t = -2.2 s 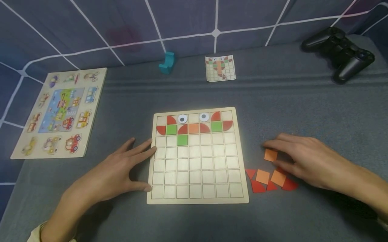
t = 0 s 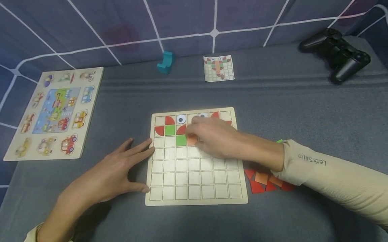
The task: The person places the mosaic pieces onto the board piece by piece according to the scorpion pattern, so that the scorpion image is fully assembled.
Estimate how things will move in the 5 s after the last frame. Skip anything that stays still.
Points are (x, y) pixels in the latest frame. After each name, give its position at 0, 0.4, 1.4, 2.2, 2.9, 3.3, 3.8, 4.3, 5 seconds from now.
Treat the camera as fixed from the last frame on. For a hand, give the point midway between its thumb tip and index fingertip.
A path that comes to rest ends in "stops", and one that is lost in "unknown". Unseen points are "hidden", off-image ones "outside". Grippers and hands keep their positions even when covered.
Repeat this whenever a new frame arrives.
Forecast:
green square tile: (279, 141) (279, 141) (279, 141) (281, 147) (269, 144) (240, 141) (206, 139) stops
right hand: (191, 141) (197, 140) (270, 145) (284, 153) (272, 151) (242, 147) (211, 141) (208, 140) (208, 140)

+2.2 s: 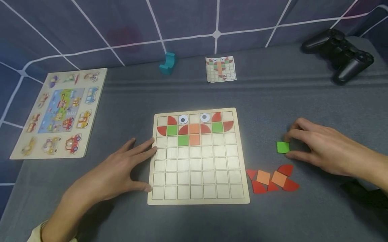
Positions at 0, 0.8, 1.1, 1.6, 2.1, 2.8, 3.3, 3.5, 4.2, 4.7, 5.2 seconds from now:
green square tile: (283, 147) (271, 144) (242, 141) (208, 138) stops
right hand: (286, 153) (274, 151) (244, 147) (213, 140) (210, 140) (209, 140) (220, 148) (232, 159) (254, 184) (253, 198) (253, 193)

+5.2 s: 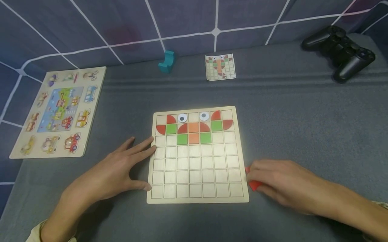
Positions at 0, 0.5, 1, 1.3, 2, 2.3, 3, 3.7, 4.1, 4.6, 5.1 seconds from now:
red quarter-circle tile: (255, 185) (256, 182) (246, 175) (234, 170) (215, 159) (200, 155) (187, 153) (185, 154) (184, 151) stops
right hand: (252, 192) (253, 192) (242, 181) (231, 179) (209, 167) (201, 159) (190, 161) (179, 157) (178, 156) (180, 152) (181, 154)

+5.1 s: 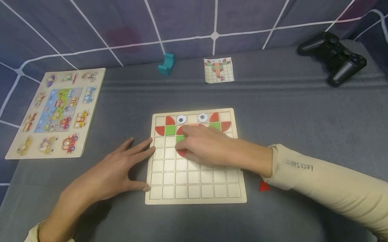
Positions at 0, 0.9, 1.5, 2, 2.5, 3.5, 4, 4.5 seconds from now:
orange square tile: hidden (264, 172) (264, 172) (263, 170) (262, 168) (194, 152) stops
right hand: (180, 155) (208, 149) (249, 168) (252, 172) (255, 172) (192, 155) stops

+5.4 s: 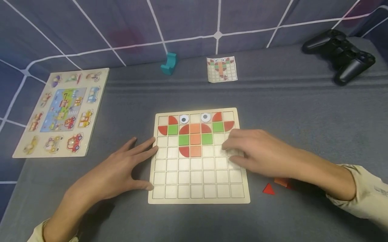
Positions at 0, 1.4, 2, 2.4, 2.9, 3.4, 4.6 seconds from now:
red quarter-circle tile: hidden (284, 163) (285, 162) (272, 160) (246, 153) (215, 149) (206, 151)
right hand: (227, 158) (282, 172) (279, 166) (269, 164) (242, 159) (212, 156) (206, 153)

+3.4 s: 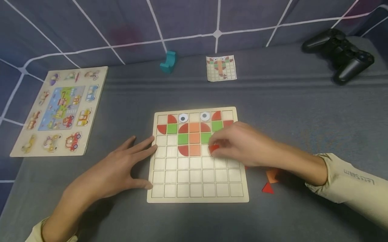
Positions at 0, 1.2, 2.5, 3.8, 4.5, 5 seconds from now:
red quarter-circle tile: (215, 149) (205, 150) (206, 149) (206, 149) (206, 149) hidden
orange square tile: (273, 176) (273, 176) (273, 176) (269, 175) (214, 165) (192, 165)
right hand: (211, 155) (205, 152) (238, 164) (267, 180) (216, 169) (197, 166)

